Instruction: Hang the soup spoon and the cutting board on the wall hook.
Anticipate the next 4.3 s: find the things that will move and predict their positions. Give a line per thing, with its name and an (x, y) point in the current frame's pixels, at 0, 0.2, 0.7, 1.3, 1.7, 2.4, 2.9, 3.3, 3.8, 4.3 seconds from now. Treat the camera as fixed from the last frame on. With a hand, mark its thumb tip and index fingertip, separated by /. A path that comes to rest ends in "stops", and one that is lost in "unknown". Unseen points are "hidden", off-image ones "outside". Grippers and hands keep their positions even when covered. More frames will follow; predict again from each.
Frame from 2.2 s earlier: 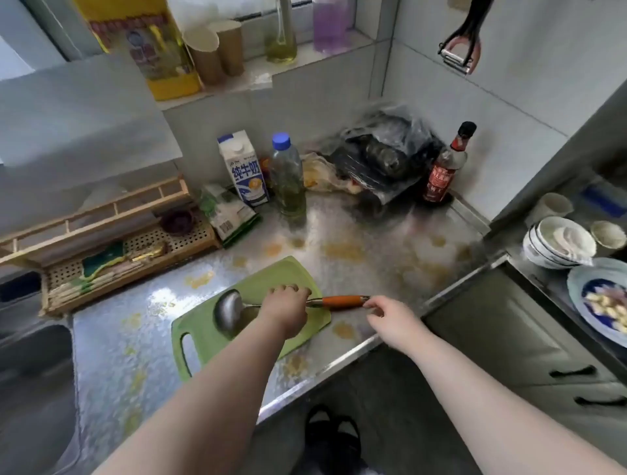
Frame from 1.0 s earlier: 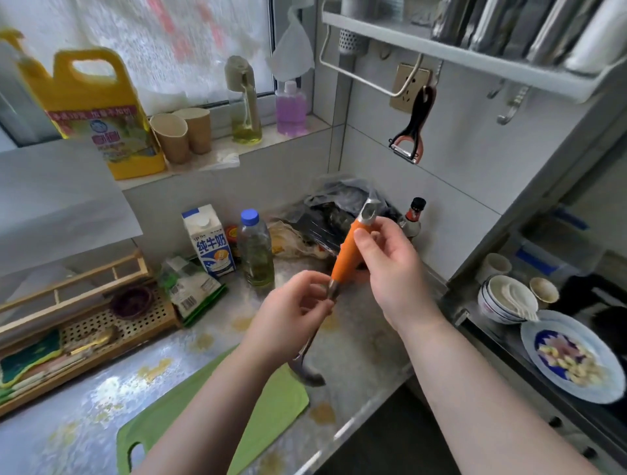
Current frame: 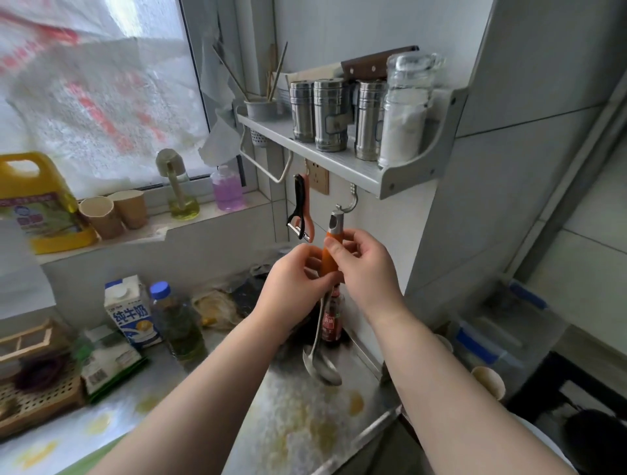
steel ladle with orange handle: (325, 292) (323, 285) (323, 283) (334, 284) (338, 277) stops
green plastic cutting board: (93, 462) (93, 462) (93, 462) (93, 462) (93, 462) outside outside outside (44, 406) (263, 342)
left hand: (342, 274)/(329, 261) (340, 261)/(328, 250) (339, 258)/(327, 248) (317, 281)/(316, 268) (152, 409)/(154, 404) outside outside outside outside (243, 272)/(244, 273)
right hand: (329, 236)/(329, 237) (329, 218)/(336, 212) (333, 218)/(336, 208) (337, 229)/(334, 224) (288, 307)/(285, 294) outside/(138, 473) outside outside/(143, 471) (117, 355)/(112, 322) (303, 313)/(293, 302)

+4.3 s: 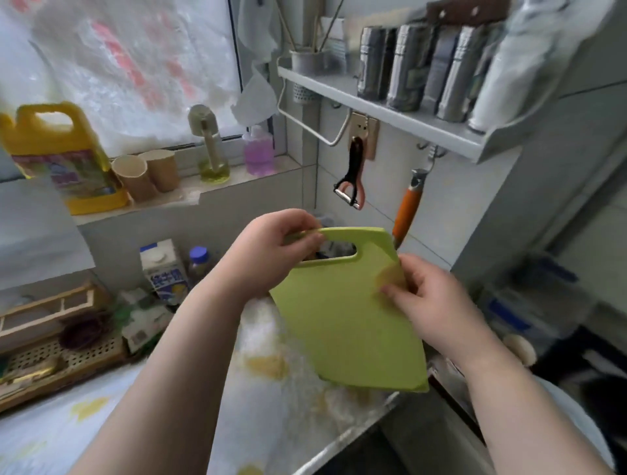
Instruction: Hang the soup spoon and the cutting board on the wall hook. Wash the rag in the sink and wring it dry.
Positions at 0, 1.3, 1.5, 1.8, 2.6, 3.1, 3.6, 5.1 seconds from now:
green plastic cutting board: (351, 309) (451, 255) (437, 246) (426, 242) (424, 241) (412, 230) (415, 222) hidden
left hand: (320, 238)/(321, 239) (398, 199)/(394, 172) (391, 194)/(386, 166) (397, 198)/(393, 170) (387, 186)/(385, 165) (392, 185)/(387, 179) (388, 201)/(389, 198) outside
right hand: (381, 281)/(372, 269) (479, 223)/(488, 229) (476, 211)/(483, 214) (467, 211)/(471, 207) (470, 210)/(469, 207) (455, 209)/(459, 207) (460, 231)/(463, 224) outside

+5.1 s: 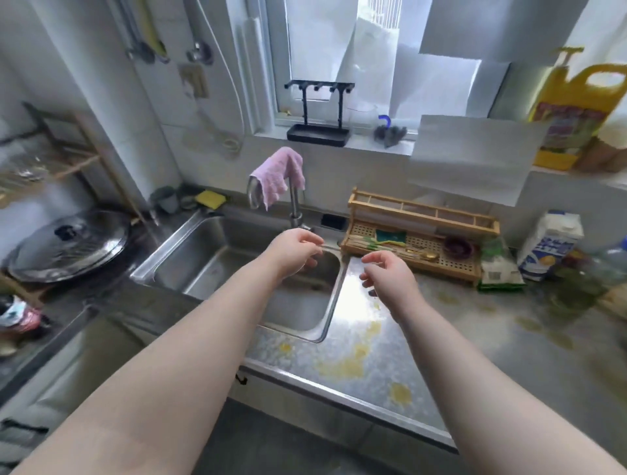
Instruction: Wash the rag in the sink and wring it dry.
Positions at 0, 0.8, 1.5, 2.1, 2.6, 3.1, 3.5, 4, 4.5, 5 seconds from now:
pink rag: (277, 173) (250, 153) (235, 244) (231, 216) (232, 212) (240, 215) (226, 209) (240, 215) (238, 205) (239, 208)
steel swivel faucet: (291, 191) (291, 191) (291, 191) (283, 192) (271, 177) stops
left hand: (314, 250)/(325, 246) (234, 214)/(243, 210) (260, 254)/(276, 239) (257, 227)/(260, 231) (259, 230)/(260, 234) (256, 234)/(253, 238) (236, 233)/(250, 231) (246, 240)/(255, 236) (253, 228)/(262, 224) (259, 232)/(268, 231)
right hand: (372, 270)/(363, 263) (271, 190)/(268, 183) (270, 243)/(267, 248) (294, 240)/(292, 227) (271, 220)/(267, 226) (272, 236)/(264, 238) (245, 229)/(243, 227) (275, 240)/(271, 232) (261, 227)/(255, 230) (251, 221)/(250, 234)

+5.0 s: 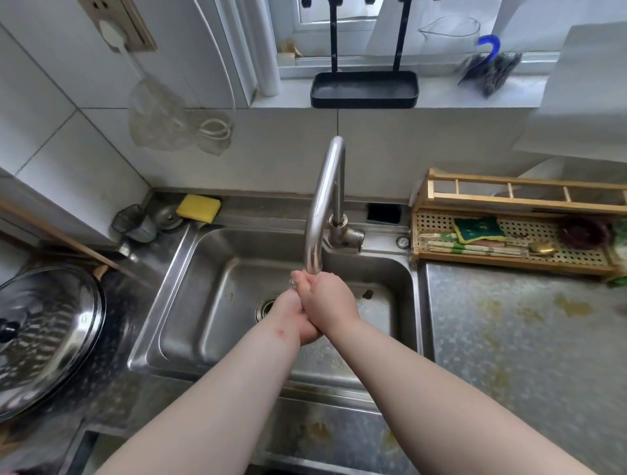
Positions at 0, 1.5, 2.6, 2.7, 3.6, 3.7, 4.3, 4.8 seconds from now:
pink rag: (297, 284) (316, 289) (281, 295) (277, 295) (253, 304) (258, 305) (247, 307) (236, 295)
left hand: (312, 279)/(328, 280) (319, 265)/(325, 269) (260, 267)/(263, 268) (244, 270)/(247, 272) (223, 311)/(229, 298) (223, 309)/(228, 281) (234, 341)/(237, 277) (242, 331)/(258, 297)
right hand: (298, 270)/(296, 283) (351, 256)/(355, 246) (316, 293)/(301, 286) (321, 291)/(305, 283) (287, 316)/(292, 302) (300, 329)/(307, 306) (269, 311)/(253, 288) (240, 309)/(231, 266)

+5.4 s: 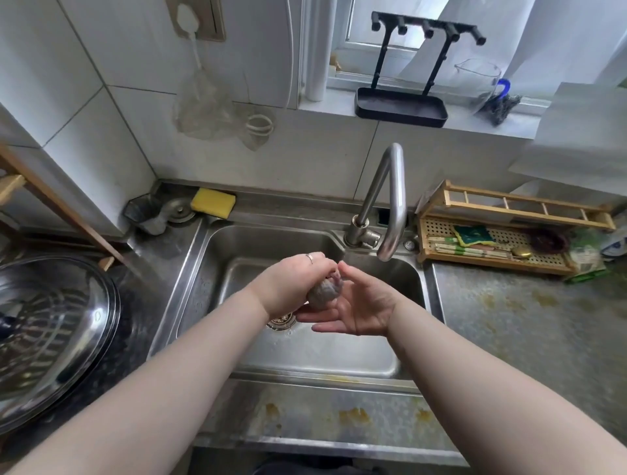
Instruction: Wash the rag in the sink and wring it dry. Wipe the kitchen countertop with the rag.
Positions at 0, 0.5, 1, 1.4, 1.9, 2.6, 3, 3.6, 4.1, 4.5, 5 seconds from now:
pink rag: (325, 289) (315, 310) hidden hidden hidden (388, 331) outside outside outside outside outside
left hand: (323, 289)/(335, 275) (308, 295)/(311, 292) (296, 295)/(301, 299) (306, 294)/(304, 298) (312, 329)/(311, 322) (388, 354)/(392, 335) outside outside outside outside outside
right hand: (327, 269)/(298, 296) (313, 319)/(314, 313) (315, 299)/(312, 299) (325, 284)/(319, 285) (324, 300)/(319, 300) (383, 353)/(388, 336) outside outside outside outside outside

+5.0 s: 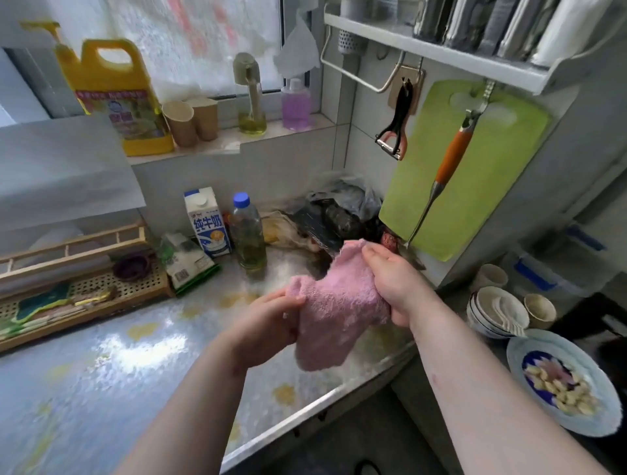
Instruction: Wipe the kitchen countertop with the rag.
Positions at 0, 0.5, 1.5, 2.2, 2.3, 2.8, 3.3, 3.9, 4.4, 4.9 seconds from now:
pink rag: (336, 306) (347, 351) (345, 342) (359, 340) (396, 323) (418, 299) (372, 334) (385, 330) (403, 295) (393, 297)
left hand: (312, 301)/(319, 298) (319, 325)/(315, 322) (326, 354)/(311, 342) (331, 343)/(316, 342) (328, 345)/(316, 342) (332, 353)/(314, 346) (335, 351)/(324, 358) (327, 354)/(318, 354) (327, 355)/(317, 361) (326, 350)/(320, 355)
right hand: (362, 244)/(342, 243) (376, 334)/(372, 343) (324, 366)/(319, 334) (349, 366)/(340, 336) (382, 340)/(381, 313) (400, 316)/(407, 292) (349, 356)/(357, 322) (360, 353)/(369, 320) (375, 301)/(391, 285) (374, 311)/(379, 289)

